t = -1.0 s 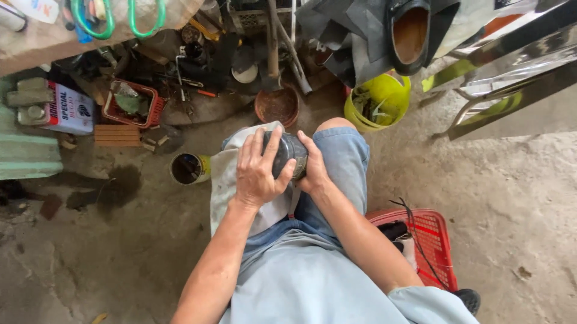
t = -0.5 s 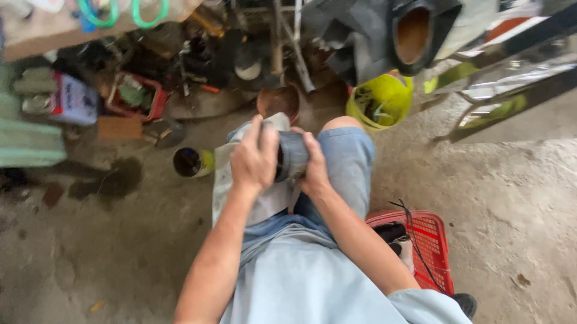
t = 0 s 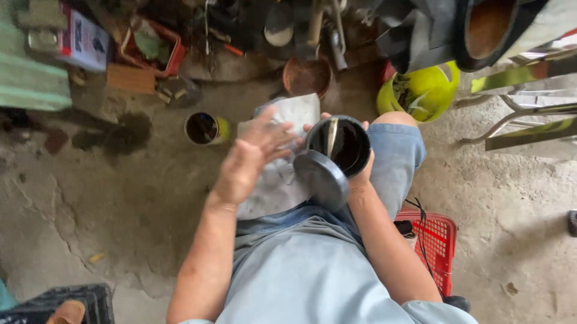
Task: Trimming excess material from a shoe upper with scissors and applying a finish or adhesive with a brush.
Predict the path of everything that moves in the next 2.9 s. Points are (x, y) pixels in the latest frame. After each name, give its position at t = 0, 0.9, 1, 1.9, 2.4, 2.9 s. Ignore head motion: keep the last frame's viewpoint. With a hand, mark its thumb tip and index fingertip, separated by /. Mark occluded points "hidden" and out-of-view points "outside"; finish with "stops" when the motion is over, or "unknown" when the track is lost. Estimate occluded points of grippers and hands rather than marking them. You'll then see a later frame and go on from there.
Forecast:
black glue jar: (338, 147) (346, 144) (344, 144) (329, 146) (318, 147) (315, 146)
round black jar lid: (320, 179) (170, 136) (179, 132) (204, 132) stops
small pale-handled glue brush: (332, 138) (342, 138) (339, 139) (319, 140) (306, 154) (284, 137)
left hand: (235, 142)/(269, 106) (181, 128)/(158, 129) (193, 124)/(165, 128) (300, 147)/(295, 140) (311, 155)/(303, 154) (279, 131)/(275, 128)
right hand: (367, 126)/(325, 113) (366, 126)/(334, 106) (368, 125)/(331, 106) (370, 129)/(343, 109) (349, 125)/(329, 111) (343, 122)/(321, 115)

